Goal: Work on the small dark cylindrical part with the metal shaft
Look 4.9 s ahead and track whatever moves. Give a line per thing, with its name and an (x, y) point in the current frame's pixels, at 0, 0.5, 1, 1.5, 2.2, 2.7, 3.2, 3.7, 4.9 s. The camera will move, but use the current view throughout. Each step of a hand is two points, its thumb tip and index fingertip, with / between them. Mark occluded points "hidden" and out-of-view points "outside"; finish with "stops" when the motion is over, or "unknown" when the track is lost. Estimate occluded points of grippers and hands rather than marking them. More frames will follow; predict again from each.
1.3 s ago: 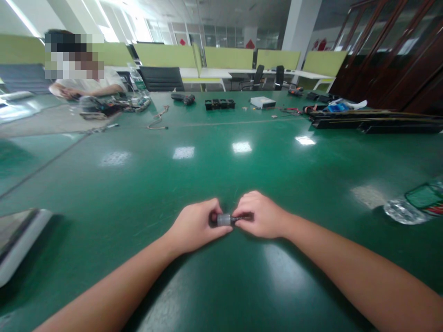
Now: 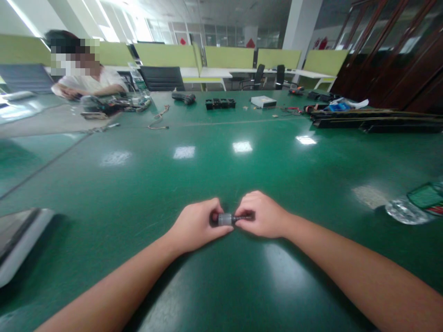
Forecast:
right hand: (237, 224)/(238, 222) (239, 224)/(240, 221) (239, 224)/(241, 221) (241, 224)/(242, 222) (247, 223)/(248, 220) (257, 217)/(255, 215) (257, 218)/(256, 216) (248, 221)/(248, 219) (238, 227)/(233, 218)

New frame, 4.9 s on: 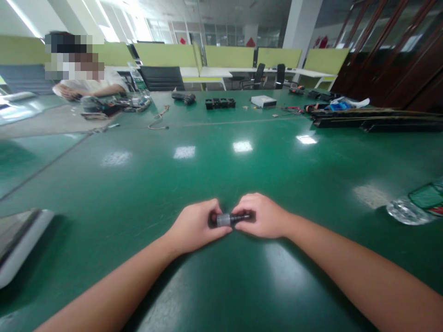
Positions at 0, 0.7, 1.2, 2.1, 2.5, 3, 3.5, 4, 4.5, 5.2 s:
right hand: (238, 227)/(233, 219) (235, 225)/(232, 220) (235, 225)/(233, 221) (237, 225)/(237, 222) (237, 226)/(238, 222) (239, 225)/(240, 221) (243, 224)/(245, 220) (248, 221)/(249, 219) (255, 218)/(254, 215) (250, 220)/(251, 218)

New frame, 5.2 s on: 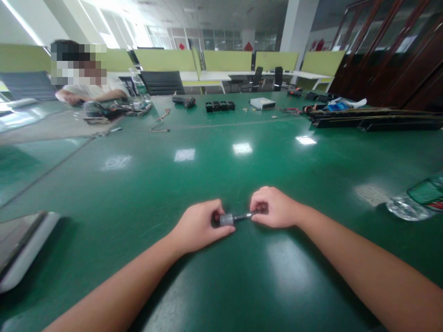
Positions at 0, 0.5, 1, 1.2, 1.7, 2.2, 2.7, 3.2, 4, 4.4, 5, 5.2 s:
right hand: (253, 219)/(254, 216) (248, 223)/(236, 209) (241, 225)/(236, 217) (240, 225)/(236, 218) (241, 225)/(238, 221) (242, 224)/(238, 221) (244, 223)/(241, 222) (241, 226)/(242, 222) (244, 223)/(245, 220) stops

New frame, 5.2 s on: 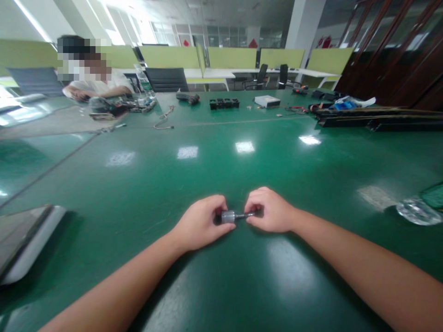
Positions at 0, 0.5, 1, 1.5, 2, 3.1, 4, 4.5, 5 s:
right hand: (249, 220)/(249, 217) (248, 217)/(248, 215) (255, 215)/(254, 213) (256, 215)/(255, 213) (251, 221)/(235, 205) (247, 220)/(240, 213) (242, 222)/(237, 215) stops

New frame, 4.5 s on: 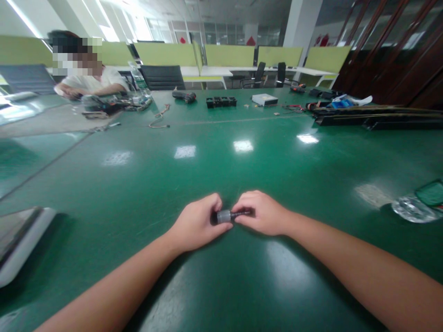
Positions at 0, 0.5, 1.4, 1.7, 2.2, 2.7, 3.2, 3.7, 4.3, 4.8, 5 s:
right hand: (236, 221)/(233, 217) (238, 220)/(235, 217) (240, 222)/(238, 218) (242, 220)/(240, 217) (245, 218)/(244, 216) (247, 216)/(246, 215) (250, 215)/(249, 213) (255, 212)/(253, 210) (248, 221)/(232, 205) (244, 222)/(234, 210) (242, 221)/(233, 211)

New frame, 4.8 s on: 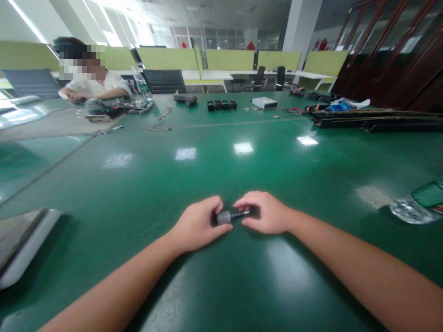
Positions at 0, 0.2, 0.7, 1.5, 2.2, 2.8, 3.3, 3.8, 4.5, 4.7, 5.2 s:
right hand: (245, 223)/(235, 211) (242, 222)/(234, 212) (237, 222)/(234, 218) (241, 219)/(237, 218) (245, 218)/(245, 215) (255, 212)/(254, 211) (255, 212)/(254, 211) (247, 221)/(233, 208) (244, 220)/(235, 210) stops

